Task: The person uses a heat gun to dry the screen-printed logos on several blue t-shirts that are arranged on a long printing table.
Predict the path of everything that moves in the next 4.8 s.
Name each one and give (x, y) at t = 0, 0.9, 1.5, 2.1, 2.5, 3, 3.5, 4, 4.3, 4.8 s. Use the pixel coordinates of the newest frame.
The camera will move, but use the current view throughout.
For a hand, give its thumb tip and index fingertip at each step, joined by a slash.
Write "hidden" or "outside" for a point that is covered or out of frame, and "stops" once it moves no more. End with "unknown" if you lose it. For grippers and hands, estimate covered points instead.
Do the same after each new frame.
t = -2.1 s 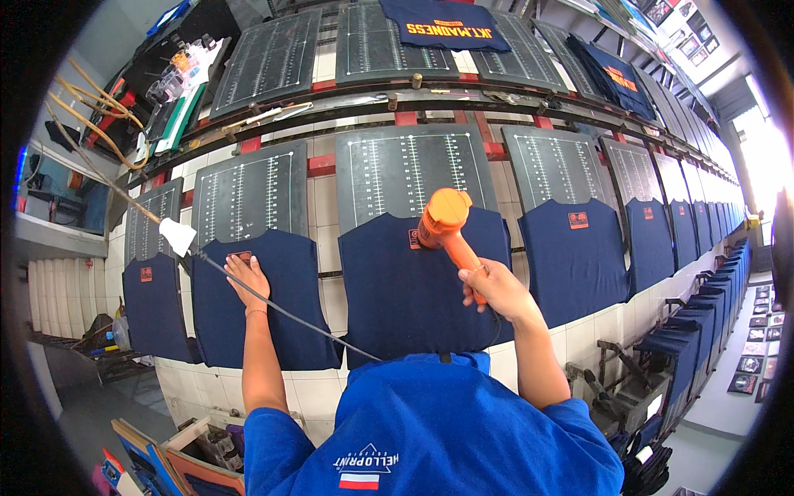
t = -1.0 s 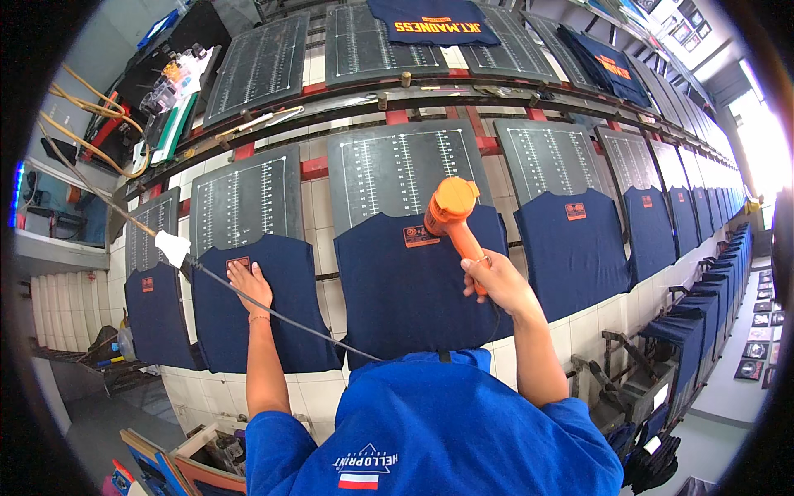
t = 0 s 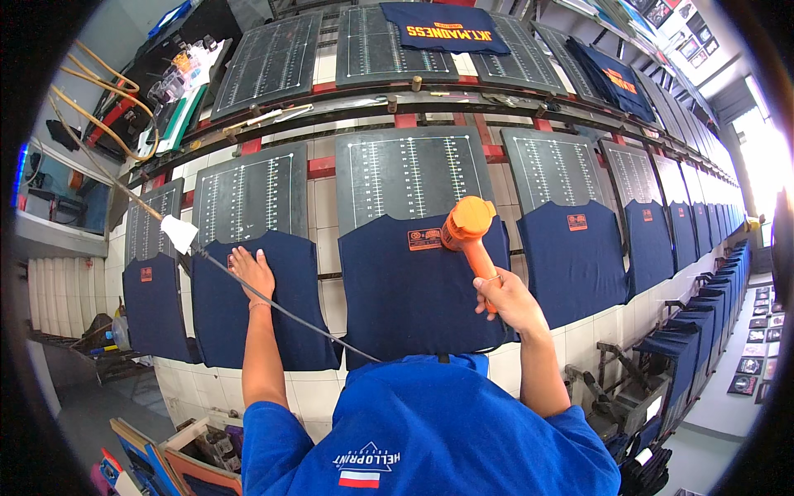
orange heat gun: (470, 237) (429, 220) (577, 246) (619, 205) (608, 205) (606, 207) (607, 205) (607, 209) stops
left hand: (258, 252)/(238, 247) (259, 313)/(299, 297) (520, 339)/(527, 330) (559, 307)/(554, 302) (541, 297)/(539, 294) (526, 276)/(516, 267) (517, 258)/(499, 248) (427, 241)/(406, 233) (404, 241)/(374, 245) (430, 231)/(403, 225)
right hand: (475, 279)/(476, 285) (439, 263)/(442, 270) (586, 284)/(581, 290) (628, 231)/(622, 237) (618, 231)/(613, 237) (617, 234)/(613, 239) (618, 232)/(612, 237) (620, 237)/(615, 242) stops

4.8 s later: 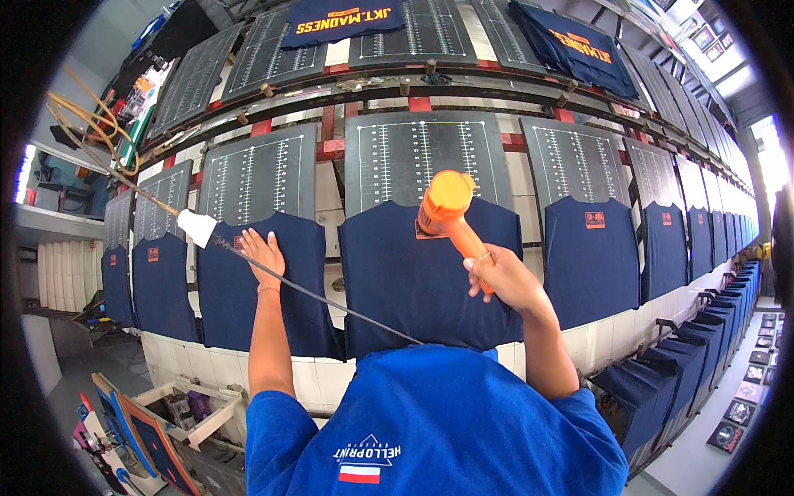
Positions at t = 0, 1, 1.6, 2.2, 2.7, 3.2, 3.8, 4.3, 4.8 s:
orange heat gun: (449, 215) (464, 220) (470, 209) (478, 217) (479, 224) (455, 207) (440, 224) (482, 227) (627, 243)
left hand: (270, 234)/(249, 229) (258, 242)/(239, 239) (258, 236)/(238, 234) (258, 244)/(238, 242) (261, 249)/(241, 246) (256, 242)/(236, 241) (276, 244)/(256, 239) (396, 316)/(408, 326) (567, 321)/(560, 328)
right hand: (465, 261)/(467, 265) (480, 265)/(482, 270) (480, 258)/(482, 264) (487, 264)/(488, 269) (491, 273)/(490, 275) (466, 254)/(467, 258) (460, 273)/(460, 272) (490, 282)/(489, 285) (629, 286)/(619, 283)

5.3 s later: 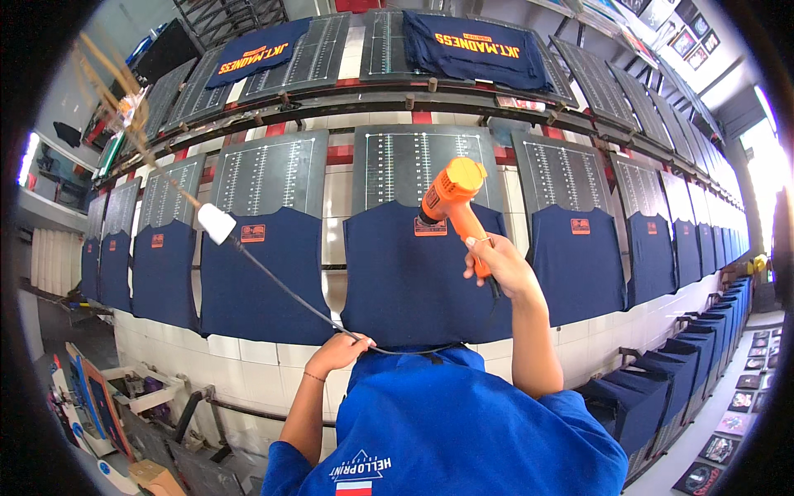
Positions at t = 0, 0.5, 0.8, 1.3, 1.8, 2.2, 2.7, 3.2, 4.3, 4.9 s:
orange heat gun: (455, 200) (438, 196) (435, 198) (432, 215) (434, 200) (436, 200) (440, 206) (445, 213) (457, 209) (463, 199)
left hand: (368, 340)/(371, 345) (354, 295)/(359, 294) (363, 251)/(362, 233) (360, 253)/(348, 233) (258, 231)/(241, 225) (257, 235)/(239, 233) (263, 235)/(244, 229) (262, 233)/(244, 228) unknown
right hand: (468, 239)/(466, 248) (448, 234)/(452, 244) (444, 235)/(448, 245) (445, 252)/(450, 261) (441, 240)/(446, 248) (444, 240)/(447, 247) (450, 246)/(455, 256) (457, 250)/(461, 260) (467, 248)/(469, 258) (470, 240)/(472, 248)

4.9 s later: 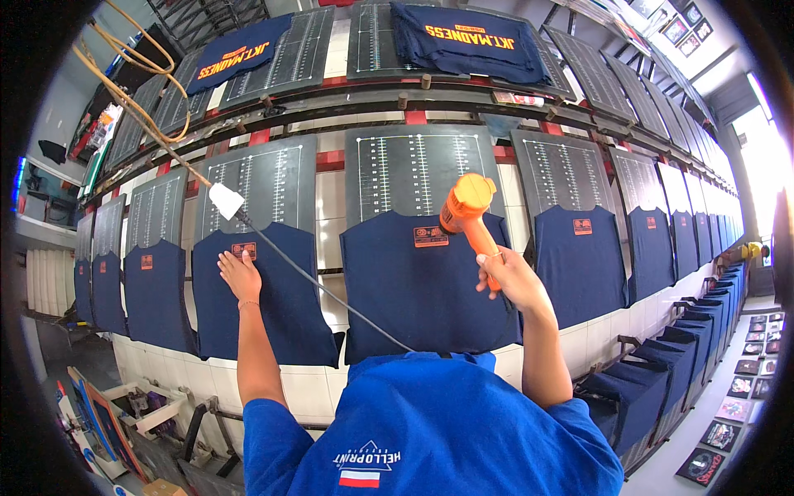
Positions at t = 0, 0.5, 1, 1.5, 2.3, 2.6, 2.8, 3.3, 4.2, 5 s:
orange heat gun: (469, 212) (471, 215) (474, 219) (437, 212) (535, 247) (615, 246) (634, 230) (631, 211) (624, 213) (614, 210)
left hand: (244, 252)/(225, 251) (255, 250)/(235, 246) (265, 259)/(245, 254) (299, 296)/(320, 287) (499, 351)/(502, 351) (568, 332)/(565, 333) (576, 321)/(570, 324) (559, 303)/(556, 296) (526, 241)/(509, 233) (522, 243)/(510, 247)
right hand: (478, 256)/(479, 263) (480, 259)/(482, 266) (483, 262)/(481, 268) (450, 256)/(450, 260) (545, 296)/(541, 295) (619, 284)/(613, 285) (640, 262)/(633, 266) (638, 238)/(631, 245) (634, 242)/(627, 246) (625, 239)/(618, 243)

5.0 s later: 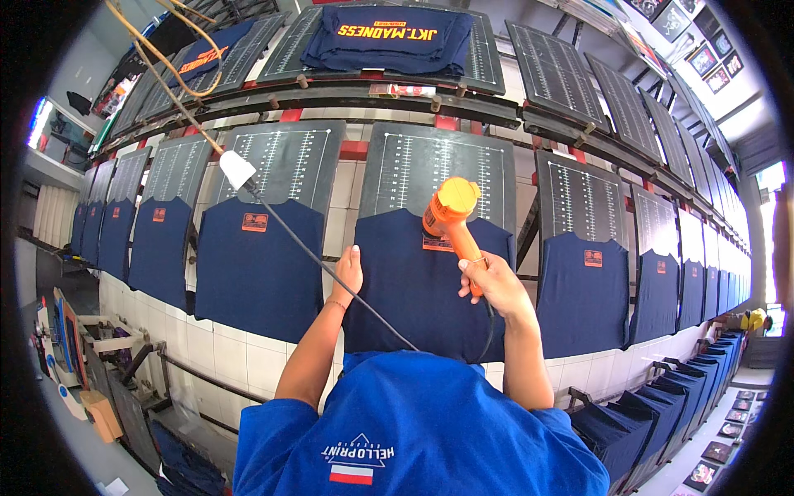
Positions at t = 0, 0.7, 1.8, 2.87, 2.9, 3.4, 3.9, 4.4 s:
orange heat gun: (452, 217) (447, 226) (478, 235) (452, 216) (454, 218) (606, 259) (629, 243) (642, 243)
left hand: (355, 246)/(357, 250) (342, 257)/(343, 258) (270, 217)/(247, 215) (417, 340)/(427, 346) (423, 342)/(434, 349) (566, 365)/(562, 363) (577, 350)/(577, 344) (563, 334)/(556, 335)
right hand: (461, 262)/(461, 267) (460, 270)/(460, 275) (482, 282)/(482, 286) (455, 267)/(457, 274) (457, 269)/(459, 276) (612, 299)/(604, 303) (634, 273)/(625, 278) (642, 272)/(634, 278)

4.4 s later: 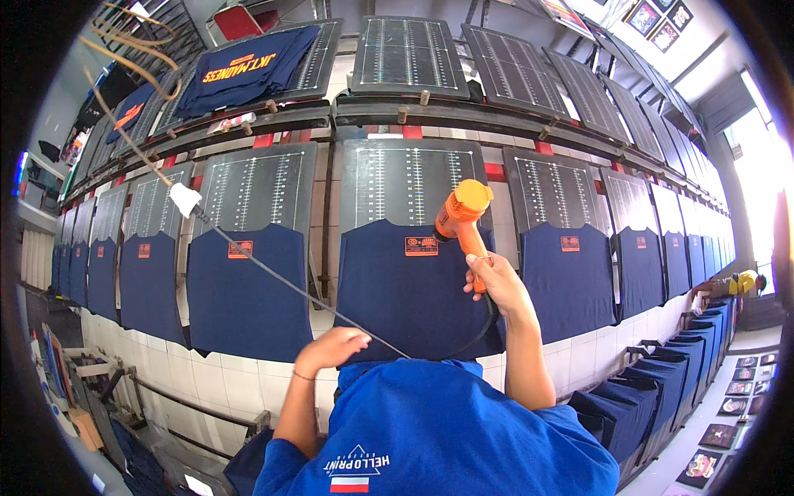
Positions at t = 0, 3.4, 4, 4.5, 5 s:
orange heat gun: (465, 216) (464, 238) (422, 229) (456, 218) (466, 240)
right hand: (467, 256)/(465, 265) (466, 280)/(465, 288) (430, 272)/(433, 279) (458, 261)/(458, 268) (472, 282)/(470, 287)

